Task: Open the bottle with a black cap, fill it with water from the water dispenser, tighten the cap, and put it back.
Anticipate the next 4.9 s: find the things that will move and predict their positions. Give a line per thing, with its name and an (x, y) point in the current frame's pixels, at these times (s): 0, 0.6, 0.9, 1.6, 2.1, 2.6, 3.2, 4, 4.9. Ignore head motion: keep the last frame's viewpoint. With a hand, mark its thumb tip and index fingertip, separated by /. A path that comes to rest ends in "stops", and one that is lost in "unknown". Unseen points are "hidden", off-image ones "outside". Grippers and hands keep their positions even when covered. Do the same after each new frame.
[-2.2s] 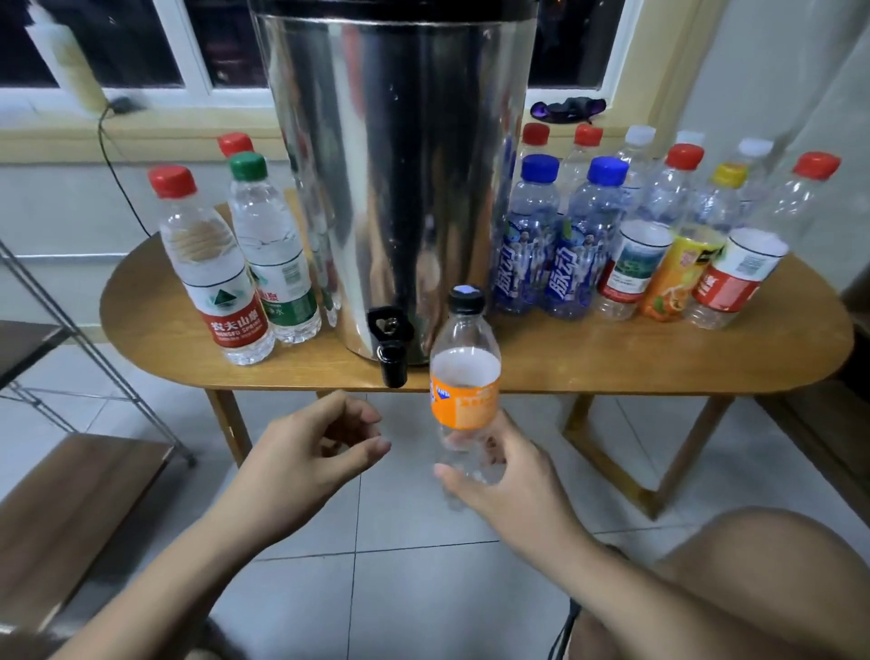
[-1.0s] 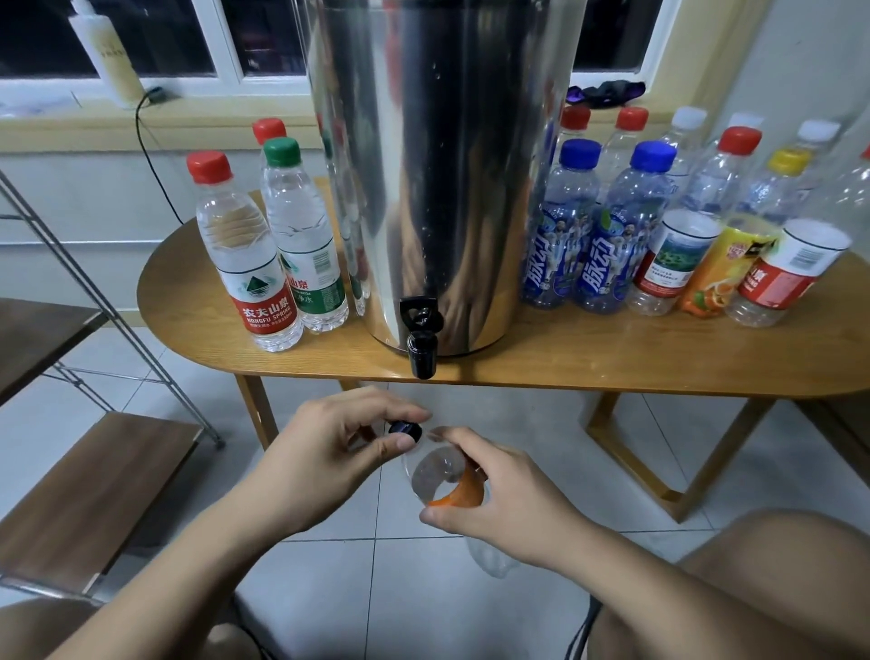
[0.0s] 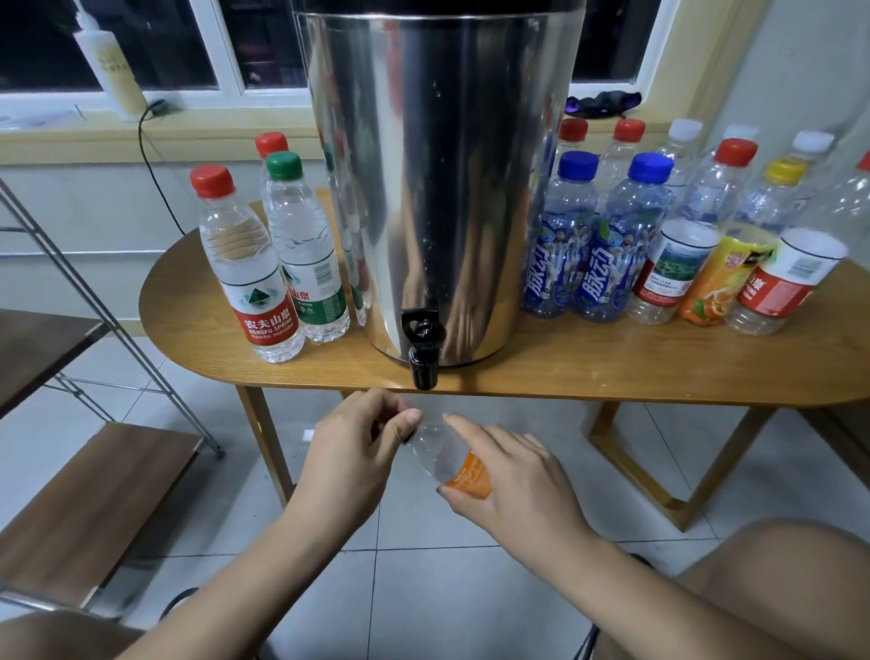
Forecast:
clear bottle with orange label: (459, 468) (460, 466) (457, 464) (452, 461) (447, 459) (443, 456) (450, 462) (446, 457) (441, 462)
black bottle cap: (406, 427) (409, 417) (405, 416) (397, 412) (395, 414) (386, 403) (353, 365) hidden hidden
left hand: (412, 412)/(409, 425) (412, 425)/(419, 407) (423, 417)/(407, 419) (417, 416)/(395, 414) (403, 420)/(401, 407) (404, 393)/(382, 409) (369, 367)/(360, 342) (428, 355)/(422, 326) (423, 352)/(416, 336)
right hand: (444, 494)/(453, 418) (436, 491)/(449, 413) (433, 492)/(445, 414) (426, 491)/(440, 413) (423, 489)/(439, 411) (417, 484)/(437, 408) (426, 480)/(447, 413) (423, 471)/(445, 413) (417, 474)/(441, 421)

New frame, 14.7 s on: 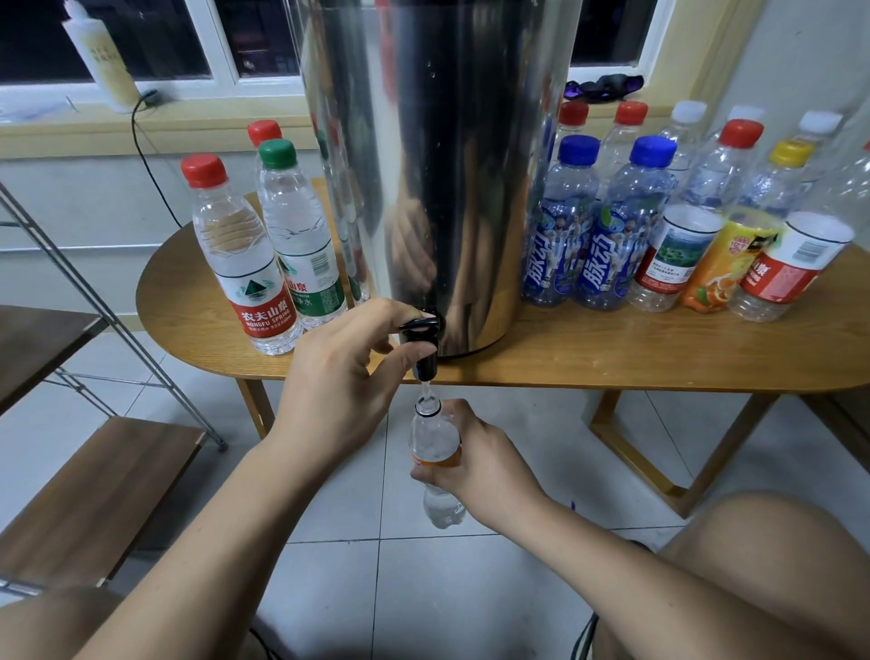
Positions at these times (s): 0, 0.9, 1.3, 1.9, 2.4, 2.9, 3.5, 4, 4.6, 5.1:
clear bottle with orange label: (436, 456) (434, 455) (434, 452) (433, 452) (434, 453) (434, 454) (436, 455) (436, 460) (425, 484) (428, 489)
black bottle cap: hidden hidden hidden hidden hidden (361, 361) (353, 360) (378, 378) (394, 427) (397, 436)
left hand: (420, 343)/(417, 327) (421, 343)/(416, 327) (419, 343)/(416, 327) (420, 344)/(414, 327) (420, 343)/(415, 328) (419, 337)/(413, 294) (373, 362)/(367, 347) (388, 387)/(383, 374) (423, 439)/(393, 422) (400, 451)/(423, 428)
right hand: (412, 467)/(437, 415) (410, 467)/(435, 413) (410, 465)/(434, 410) (409, 464)/(434, 407) (409, 464)/(434, 408) (407, 465)/(435, 404) (408, 466)/(437, 406) (408, 474)/(435, 415) (396, 504)/(417, 436) (401, 508)/(416, 433)

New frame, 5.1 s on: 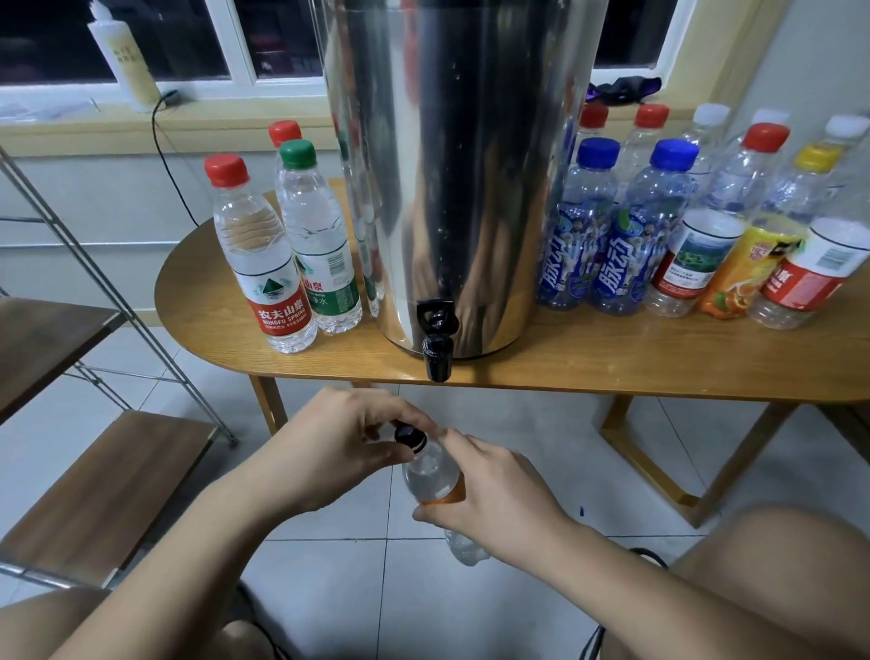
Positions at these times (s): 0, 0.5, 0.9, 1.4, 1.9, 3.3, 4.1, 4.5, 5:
clear bottle with orange label: (440, 490) (437, 491) (441, 489) (441, 494) (437, 491) (451, 486) (482, 466) (459, 458) (333, 325)
black bottle cap: (411, 437) (404, 435) (410, 436) (410, 442) (405, 436) (419, 432) (472, 408) (487, 407) (303, 219)
left hand: (413, 452)/(436, 429) (444, 450)/(394, 432) (420, 467)/(442, 423) (413, 459)/(438, 442) (427, 449)/(415, 433) (435, 442)/(439, 433) (488, 509)/(470, 442) (458, 505)/(451, 431) (370, 363)/(324, 307)
right hand: (413, 508)/(429, 434) (412, 510)/(430, 444) (413, 508)/(429, 432) (414, 513)/(428, 438) (409, 514)/(427, 439) (424, 508)/(433, 438) (454, 488)/(464, 404) (458, 499)/(468, 403) (445, 486)/(453, 411)

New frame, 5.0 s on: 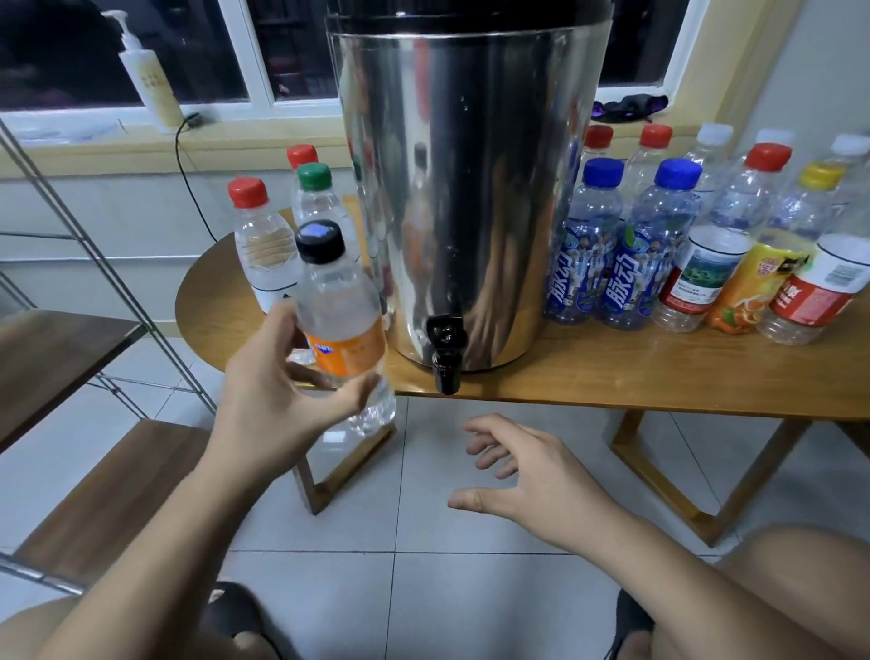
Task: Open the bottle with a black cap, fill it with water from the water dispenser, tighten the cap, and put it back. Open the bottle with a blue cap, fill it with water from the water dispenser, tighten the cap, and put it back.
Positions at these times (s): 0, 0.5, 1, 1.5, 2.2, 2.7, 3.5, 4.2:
clear bottle with orange label: (345, 340) (327, 293) (328, 270) (315, 250) stops
black bottle cap: (319, 241) (299, 196) (301, 177) (289, 159) stops
blue-label bottle with blue cap: (582, 245) (582, 245) (582, 245) (582, 245) (582, 245) (582, 246) (526, 411) (485, 485)
left hand: (380, 376)/(337, 322) (362, 339)/(303, 310) (351, 322)/(321, 325) (321, 303)/(306, 307) (396, 379)/(383, 371) (446, 432)/(437, 420) (524, 507)/(486, 416) (500, 485)/(467, 413)
right hand: (452, 498)/(460, 423) (451, 499)/(457, 442) (449, 499)/(456, 450) (454, 483)/(461, 440) (576, 275)/(590, 248) (572, 203)/(604, 145) (518, 388)/(545, 306) (479, 463)/(506, 417)

